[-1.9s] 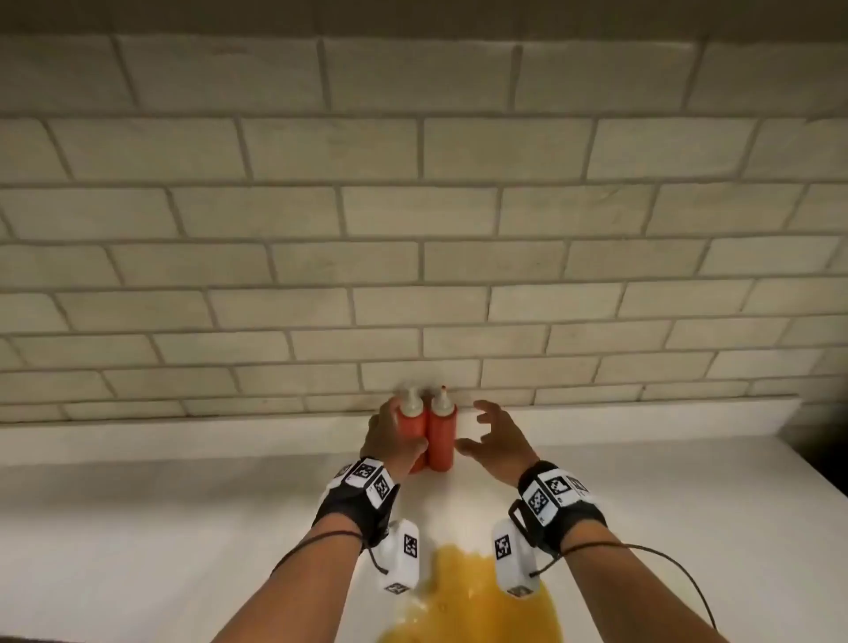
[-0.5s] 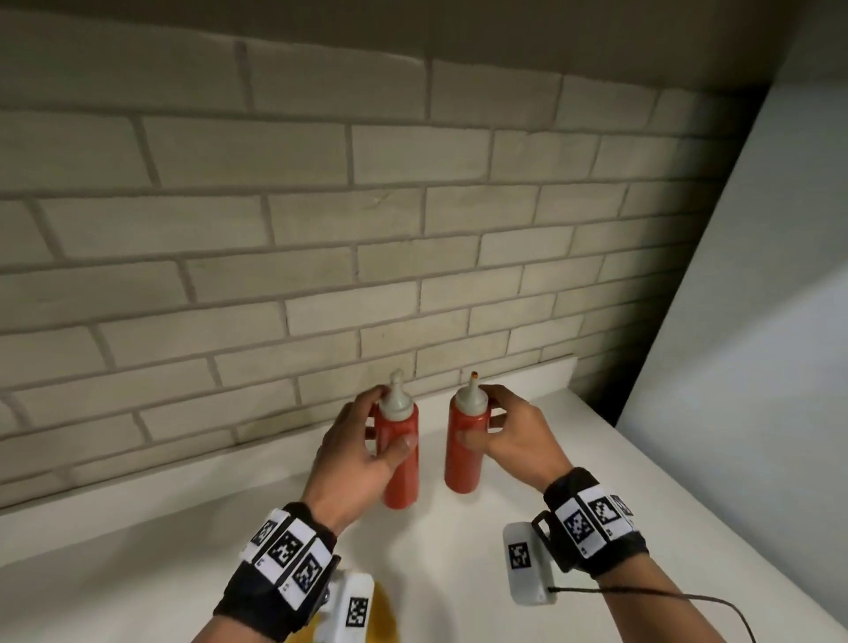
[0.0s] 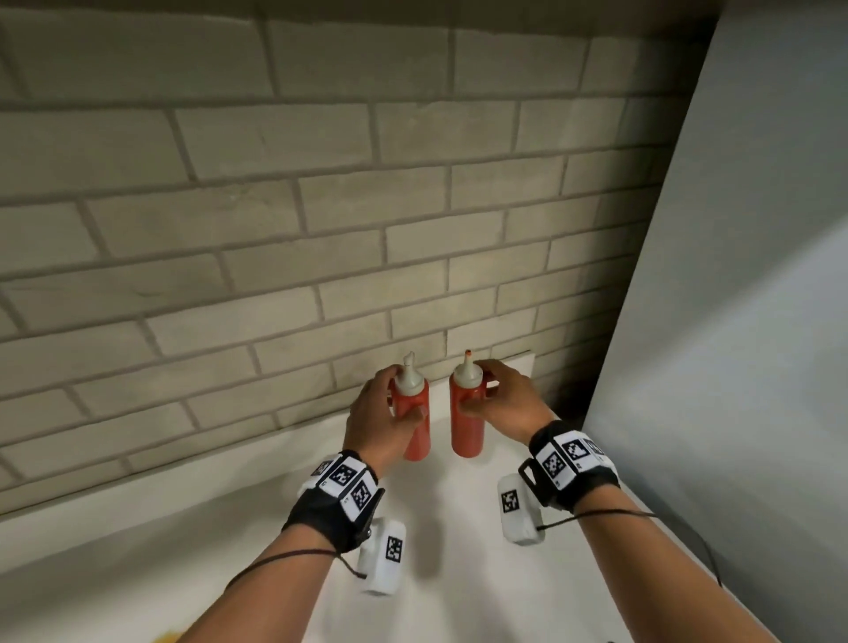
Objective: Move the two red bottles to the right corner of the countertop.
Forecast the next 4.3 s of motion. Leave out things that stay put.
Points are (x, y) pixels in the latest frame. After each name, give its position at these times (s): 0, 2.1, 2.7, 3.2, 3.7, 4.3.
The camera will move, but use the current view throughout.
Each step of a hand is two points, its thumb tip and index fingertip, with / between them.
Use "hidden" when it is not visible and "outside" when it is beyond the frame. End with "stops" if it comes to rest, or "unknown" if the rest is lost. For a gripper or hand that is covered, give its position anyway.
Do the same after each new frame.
red squeeze bottle: (466, 411) (449, 402) stops

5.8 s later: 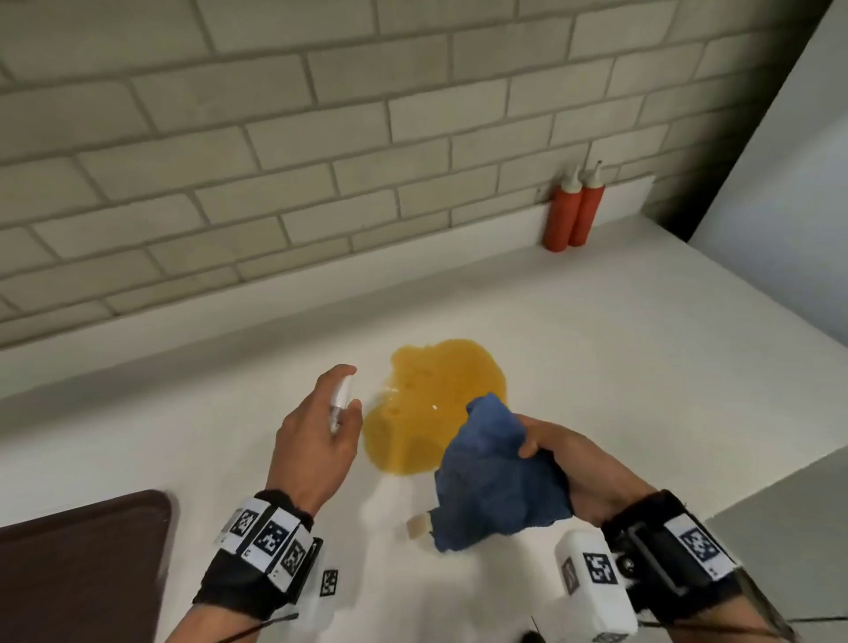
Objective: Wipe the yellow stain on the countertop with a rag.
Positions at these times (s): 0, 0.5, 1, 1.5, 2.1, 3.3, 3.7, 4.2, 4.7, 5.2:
blue rag: (493, 480) (651, 387) (568, 392) (560, 437) (580, 419) (382, 352) (357, 384) (499, 363) (462, 357) (342, 415)
small clear spray bottle: (339, 403) (381, 395) (372, 398) (372, 392) (395, 389) (307, 405) (294, 423) (321, 419) (309, 446) (259, 483)
left hand: (356, 401)/(354, 367) (397, 388)/(391, 366) (384, 391)/(379, 368) (381, 386)/(379, 362) (410, 379)/(405, 363) (321, 401)/(303, 365) (310, 420)/(297, 378) (341, 414)/(323, 378) (330, 440)/(313, 402) (276, 477)/(256, 439)
right hand: (517, 444)/(484, 423) (670, 361)/(642, 348) (558, 379)/(534, 368) (558, 496)/(526, 467) (580, 460)/(567, 428) (378, 381)/(363, 357) (358, 411)/(339, 387) (489, 389)/(481, 361) (449, 388)/(440, 356) (326, 464)/(309, 422)

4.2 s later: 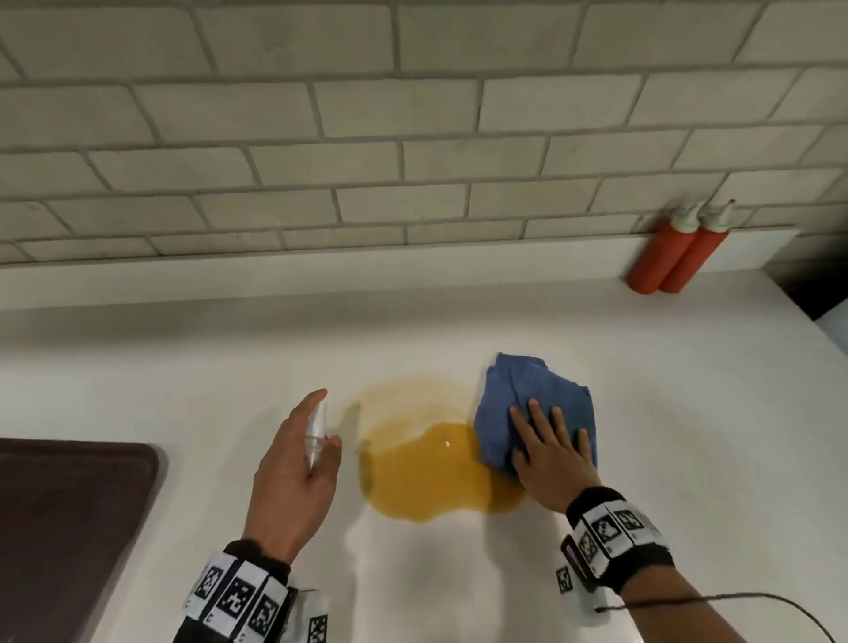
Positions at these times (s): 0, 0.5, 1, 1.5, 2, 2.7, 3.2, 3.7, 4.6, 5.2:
blue rag: (534, 415) (494, 394) (346, 421) (435, 406) (571, 490) (544, 478) (361, 439) (396, 478) (608, 546) (485, 509)
small clear spray bottle: (315, 435) (294, 462) (231, 486) (266, 462) (331, 489) (313, 567) (192, 572) (226, 554) (375, 563) (262, 572)
left hand: (336, 439)/(328, 392) (316, 464)/(309, 417) (251, 486)/(241, 440) (289, 461)/(282, 413) (348, 492)/(344, 449) (339, 561)/(323, 510) (225, 566)/(210, 515) (256, 553)/(244, 502) (401, 562)/(394, 511) (293, 577)/(269, 507)
right hand: (513, 443)/(514, 405) (468, 426)/(469, 386) (317, 471)/(312, 419) (405, 438)/(406, 399) (536, 532)/(534, 472) (512, 518)/(506, 460) (326, 479)/(330, 433) (367, 533)/(365, 484) (551, 596)/(565, 518) (430, 566)/(451, 523)

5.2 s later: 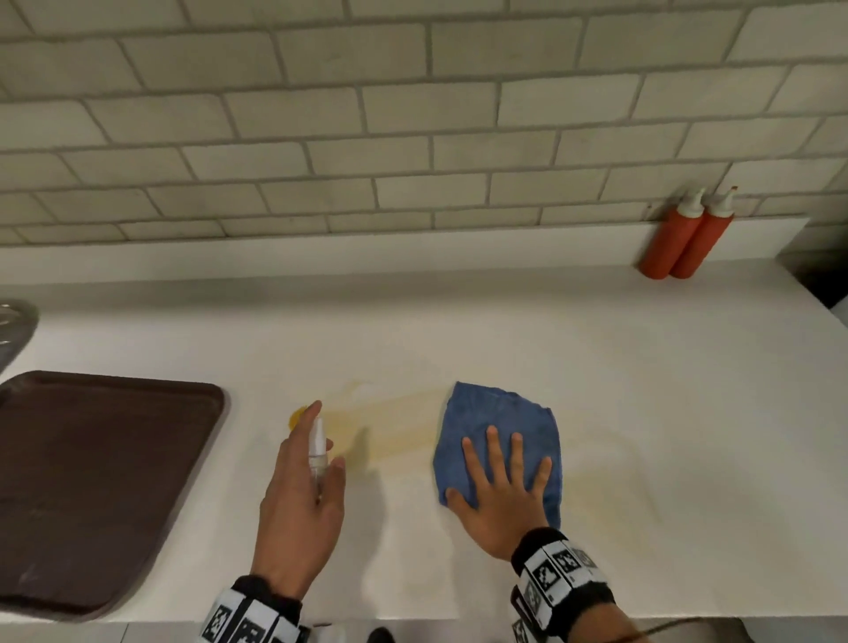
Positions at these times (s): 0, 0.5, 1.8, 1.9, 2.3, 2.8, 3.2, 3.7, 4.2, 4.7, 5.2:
blue rag: (498, 449) (405, 439) (308, 432) (319, 464) (348, 423) (482, 483) (614, 493) (531, 392) (360, 440) (422, 378) (555, 420)
small clear spray bottle: (317, 453) (237, 469) (185, 465) (199, 461) (220, 467) (291, 447) (366, 442) (324, 451) (246, 466) (238, 469) (318, 444)
left hand: (339, 463)/(323, 405) (259, 479)/(238, 423) (209, 473)/(191, 420) (221, 471)/(205, 416) (244, 476)/(230, 421) (310, 458)/(303, 407) (381, 440)/(386, 413) (345, 449)/(342, 411) (270, 460)/(268, 422) (267, 465)/(271, 429) (339, 447)/(345, 412)
right hand: (448, 489)/(467, 464) (358, 492)/(378, 452) (290, 456)/(301, 470) (304, 501)/(303, 500) (333, 454)/(327, 411) (457, 511)/(462, 462) (580, 508)/(596, 463) (496, 400)/(510, 372) (335, 477)/(342, 436) (395, 392)/(407, 361) (521, 426)/(539, 391)

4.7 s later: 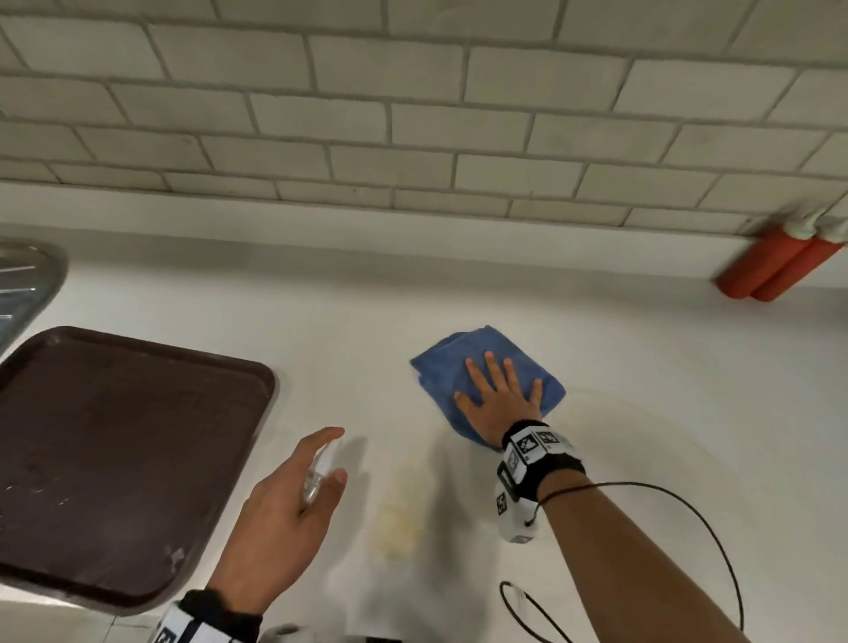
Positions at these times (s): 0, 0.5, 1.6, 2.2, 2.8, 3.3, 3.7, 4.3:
blue rag: (486, 382) (630, 444) (676, 432) (697, 438) (500, 516) (393, 480) (476, 465) (699, 511)
small clear spray bottle: (314, 477) (404, 458) (483, 424) (540, 421) (385, 477) (240, 519) (279, 514) (448, 436)
left hand: (343, 474)/(349, 434) (425, 463)/(434, 426) (502, 433)/(508, 393) (555, 419)/(560, 393) (413, 475)/(412, 434) (270, 515)/(271, 470) (308, 514)/(311, 469) (470, 440)/(470, 401)
right hand: (457, 394)/(468, 360) (593, 446)/(611, 409) (619, 440)/(631, 402) (634, 444)/(651, 405) (453, 591)/(453, 514) (340, 542)/(354, 473) (427, 511)/(433, 452) (638, 522)/(649, 472)

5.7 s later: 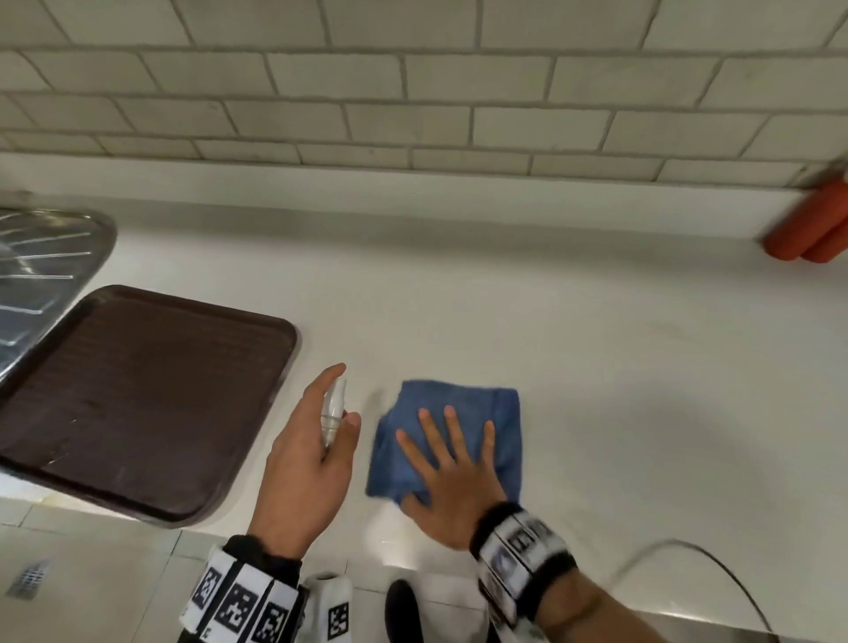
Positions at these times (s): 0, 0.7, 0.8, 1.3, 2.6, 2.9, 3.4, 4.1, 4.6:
blue rag: (448, 443) (384, 456) (408, 489) (706, 535) (655, 557) (596, 496) (670, 510) (817, 545) (745, 357)
small clear spray bottle: (331, 412) (278, 431) (304, 427) (461, 428) (523, 469) (497, 471) (536, 476) (697, 436) (587, 297)
left hand: (354, 417)/(346, 366) (298, 436)/(296, 388) (322, 433)/(320, 385) (480, 441)/(484, 391) (548, 477)/(550, 420) (521, 482)/(526, 426) (558, 489)/(563, 433) (719, 451)/(726, 396) (602, 300)/(603, 280)
right hand: (405, 501)/(411, 442) (330, 509)/(341, 451) (356, 550)/(362, 485) (633, 538)/(651, 487) (622, 592)/(582, 535) (655, 454)/(623, 435) (730, 505)/(749, 457) (744, 545)/(767, 495) (683, 359)/(711, 333)

